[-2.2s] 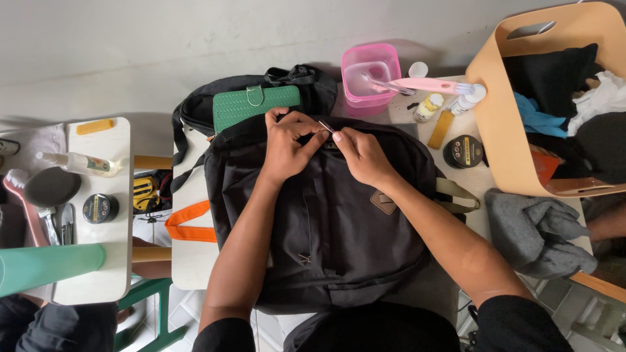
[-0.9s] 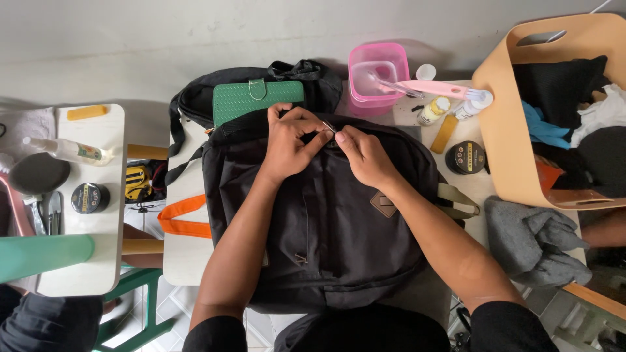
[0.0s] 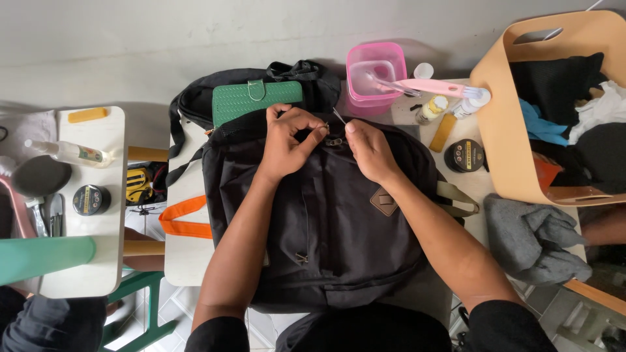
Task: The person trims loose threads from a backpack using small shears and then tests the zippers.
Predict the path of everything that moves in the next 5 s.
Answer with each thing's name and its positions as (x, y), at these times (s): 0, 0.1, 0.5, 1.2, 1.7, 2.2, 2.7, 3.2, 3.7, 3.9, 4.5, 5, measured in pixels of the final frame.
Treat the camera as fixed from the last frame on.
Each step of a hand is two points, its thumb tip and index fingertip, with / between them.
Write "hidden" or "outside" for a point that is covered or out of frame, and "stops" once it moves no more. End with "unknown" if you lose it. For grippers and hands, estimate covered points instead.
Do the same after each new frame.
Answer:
small thread shears: (341, 119) (340, 123) (349, 118) (351, 120) (353, 122) (355, 121) (358, 121) (356, 120) (341, 128) stops
left hand: (328, 130)/(324, 132) (325, 128)/(323, 131) (319, 125)/(319, 126) (318, 125)/(321, 124) (313, 119)/(317, 119) (287, 108)/(293, 110) (320, 143)/(326, 134) (328, 138)/(327, 133) (331, 130)/(325, 128) stops
right hand: (351, 122)/(355, 150) (347, 124)/(355, 150) (359, 122)/(359, 148) (357, 128)/(346, 131) (359, 129)/(347, 131) (361, 129)/(348, 131) (362, 129)/(350, 130) (362, 129)/(350, 130) (342, 133)/(338, 122) (342, 130)/(337, 122) (338, 132)/(335, 124) (337, 133)/(336, 127)

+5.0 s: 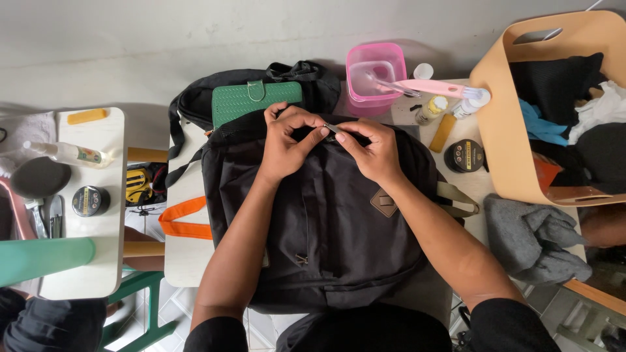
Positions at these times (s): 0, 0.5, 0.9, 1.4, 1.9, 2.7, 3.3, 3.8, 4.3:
small thread shears: (337, 131) (341, 133) (341, 136) (341, 136) (342, 136) (342, 134) (363, 128) (344, 145) (350, 131)
left hand: (329, 130)/(324, 127) (333, 133)/(331, 125) (335, 137)/(334, 127) (337, 140)/(335, 129) (337, 137)/(334, 129) (338, 132)/(337, 129) (336, 147)/(332, 135) (338, 148)/(335, 138) (334, 140)/(331, 135)
right hand: (336, 133)/(335, 127) (336, 133)/(336, 129) (335, 136)/(337, 130) (335, 138)/(339, 131) (335, 137)/(339, 130) (336, 135)/(338, 130) (354, 127)/(354, 117) (334, 141)/(336, 135) (341, 129)/(340, 130)

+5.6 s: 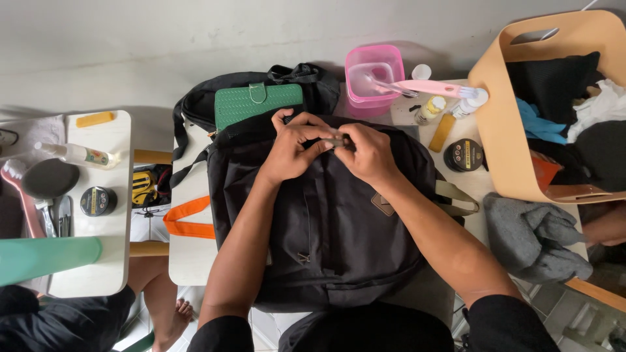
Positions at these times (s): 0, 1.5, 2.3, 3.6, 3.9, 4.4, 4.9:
small thread shears: (341, 142) (334, 132) (352, 125) (365, 140) (388, 121) (365, 128) (361, 130)
left hand: (334, 144)/(333, 141) (327, 132)/(326, 135) (320, 128)/(322, 127) (335, 148)/(334, 138) (332, 139)/(328, 134) (323, 128)/(322, 128) (324, 127)/(323, 129)
right hand: (345, 134)/(344, 131) (338, 135)/(337, 144) (359, 130)/(350, 137) (347, 143)/(360, 140) (370, 126)/(376, 128) (364, 130)/(358, 122) (356, 131)/(351, 117)

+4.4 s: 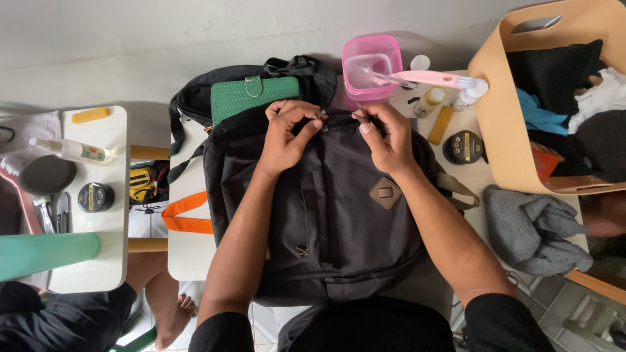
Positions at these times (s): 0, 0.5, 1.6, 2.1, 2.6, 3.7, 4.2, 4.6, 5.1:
small thread shears: (364, 118) (360, 121) (345, 125) (347, 123) (350, 118) (354, 122) (361, 151) (368, 212) (402, 226)
left hand: (321, 119)/(320, 119) (322, 119)/(321, 120) (324, 123)/(326, 122) (326, 126)/(324, 124) (328, 123)/(325, 122) (298, 111)/(298, 106) (304, 262)/(301, 251) (303, 232)/(302, 226) (251, 240)/(233, 225)
right hand: (362, 120)/(356, 113) (354, 122)/(349, 108) (342, 130)/(339, 112) (343, 126)/(340, 110) (345, 121)/(344, 103) (347, 131)/(349, 118) (338, 154)/(362, 156) (361, 224)/(372, 216) (385, 227)/(386, 229)

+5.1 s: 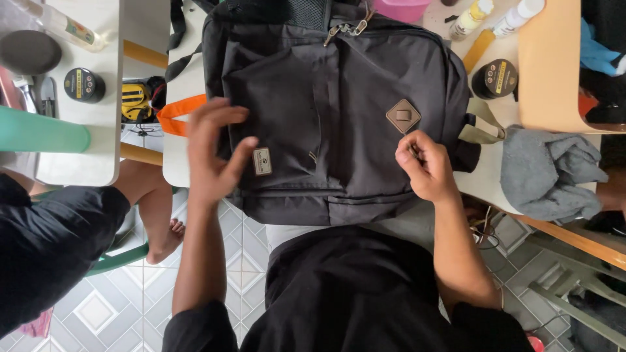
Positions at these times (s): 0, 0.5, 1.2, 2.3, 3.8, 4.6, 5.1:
black backpack: (335, 115) (336, 119) (339, 115) hidden (287, 89) (282, 91) (282, 90)
small thread shears: (416, 153) (417, 146) (427, 142) (414, 171) (439, 126) (461, 130) (461, 128)
left hand: (257, 136)/(239, 117) (185, 166)/(231, 131) (266, 157)/(242, 156) unknown
right hand: (397, 151)/(398, 154) (405, 149)/(400, 155) (412, 145)/(409, 149) (389, 224)/(399, 161) (402, 121)/(435, 138) (414, 141)/(451, 141) (413, 138)/(449, 139)

